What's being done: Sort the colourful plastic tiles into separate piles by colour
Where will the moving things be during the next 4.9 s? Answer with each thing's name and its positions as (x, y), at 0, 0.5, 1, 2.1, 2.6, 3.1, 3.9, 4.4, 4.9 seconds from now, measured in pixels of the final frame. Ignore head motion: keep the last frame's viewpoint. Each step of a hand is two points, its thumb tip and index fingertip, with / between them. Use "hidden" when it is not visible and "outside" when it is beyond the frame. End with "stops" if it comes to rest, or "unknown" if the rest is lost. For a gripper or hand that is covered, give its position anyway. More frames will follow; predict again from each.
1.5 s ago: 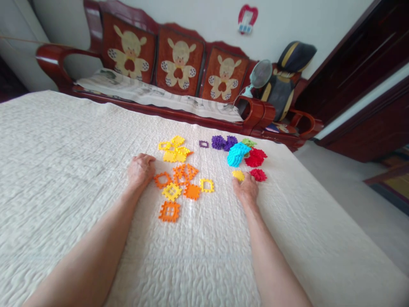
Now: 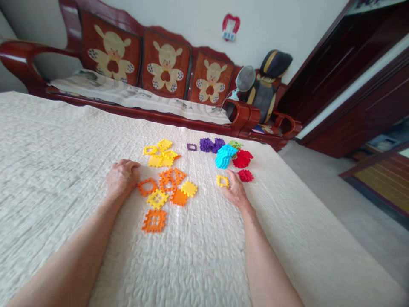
yellow window-pattern tile: (157, 199) (157, 199) (157, 199) (157, 199) (157, 199) (157, 198) (190, 186) (190, 184) (202, 179)
right hand: (223, 185)/(224, 170) (220, 181)/(229, 174) (221, 181)/(229, 174) (222, 180)/(230, 173) (176, 199)/(167, 196) (151, 204)/(158, 191) (194, 193)/(187, 176) (186, 189)/(191, 177) (202, 185)/(201, 172)

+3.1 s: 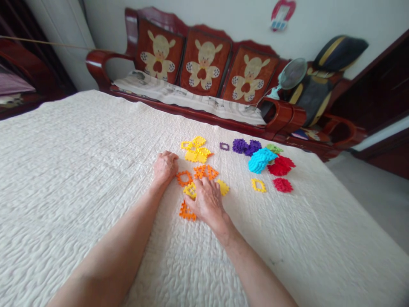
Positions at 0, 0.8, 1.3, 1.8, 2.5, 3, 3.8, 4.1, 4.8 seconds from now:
yellow window-pattern tile: (190, 190) (222, 185) (222, 183) (235, 179) (233, 181) (233, 179) (259, 181) (257, 183) (256, 183)
right hand: (187, 194)/(193, 184) (226, 193)/(220, 175) (218, 187)/(223, 176) (234, 186)/(234, 172) (229, 181)/(239, 176) (230, 180)/(238, 174) (258, 183)/(265, 180) (255, 184)/(262, 180) (255, 186)/(262, 180)

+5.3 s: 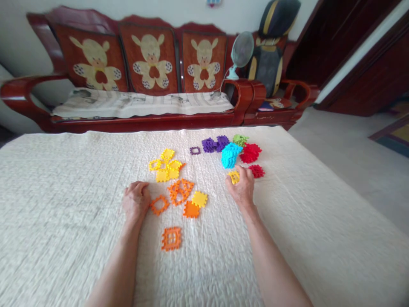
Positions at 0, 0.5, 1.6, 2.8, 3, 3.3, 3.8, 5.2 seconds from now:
yellow cut-out tile: hidden hidden hidden (197, 165) (200, 174) (198, 175) (199, 174) (235, 175)
right hand: (228, 176)/(232, 167) (201, 205)/(197, 190) (167, 169)/(164, 167) (197, 164)/(201, 165) (200, 177)/(199, 175) (203, 182)/(198, 170) (200, 180)/(201, 171) (232, 177)/(239, 170)

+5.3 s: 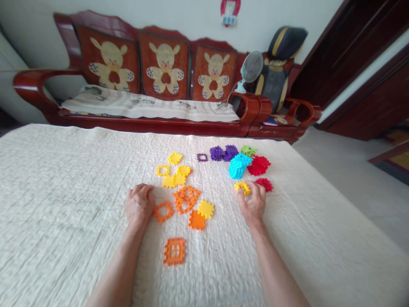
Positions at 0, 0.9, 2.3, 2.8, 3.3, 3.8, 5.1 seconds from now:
solid yellow tile: (174, 159) (174, 157) (199, 176) stops
yellow cut-out tile: hidden hidden (199, 189) (206, 185) (207, 183) (208, 184) (243, 187)
right hand: (240, 189)/(245, 182) (172, 163)/(174, 153) (202, 194)/(201, 187) (203, 187)/(203, 187) (211, 181)/(217, 190) (212, 192)/(207, 181) (241, 190)/(245, 184)

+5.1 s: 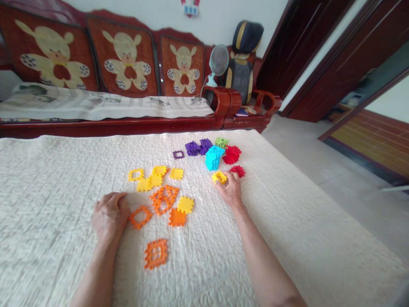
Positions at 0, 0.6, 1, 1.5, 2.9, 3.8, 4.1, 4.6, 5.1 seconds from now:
yellow round-hole tile: (136, 175) (136, 175) (136, 175) (135, 176) (199, 216) stops
left hand: (120, 199)/(127, 196) (120, 199)/(127, 195) (120, 199)/(128, 194) (110, 204)/(113, 189) (119, 233)/(123, 224) stops
right hand: (218, 180)/(221, 173) (213, 185)/(211, 182) (189, 191)/(184, 191) (134, 176)/(136, 170) (196, 223)/(200, 213) (201, 226)/(196, 209) (201, 226)/(196, 209) (193, 223)/(200, 204) (193, 223)/(198, 206)

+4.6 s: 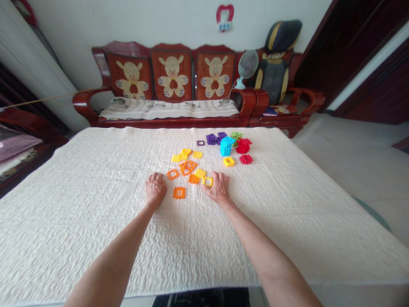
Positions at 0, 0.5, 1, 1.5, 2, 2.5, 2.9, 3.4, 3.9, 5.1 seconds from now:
yellow round-hole tile: (208, 182) (208, 181) (208, 181) (206, 180) (208, 178) (229, 158) (229, 159) stops
left hand: (162, 180)/(164, 177) (162, 180)/(164, 177) (163, 180)/(164, 177) (163, 180)/(164, 177) (163, 180)/(164, 177) (162, 180)/(164, 176) (162, 180)/(164, 177) (162, 180)/(164, 177) (162, 180)/(164, 176) (155, 178)/(156, 174)
right hand: (204, 184)/(211, 174) (204, 184)/(209, 175) (204, 184)/(209, 175) (204, 185)/(206, 175) (207, 184)/(209, 173) (227, 162)/(234, 155) (227, 162)/(234, 156) (225, 162)/(231, 156) (224, 163)/(229, 157) (196, 178)/(199, 168)

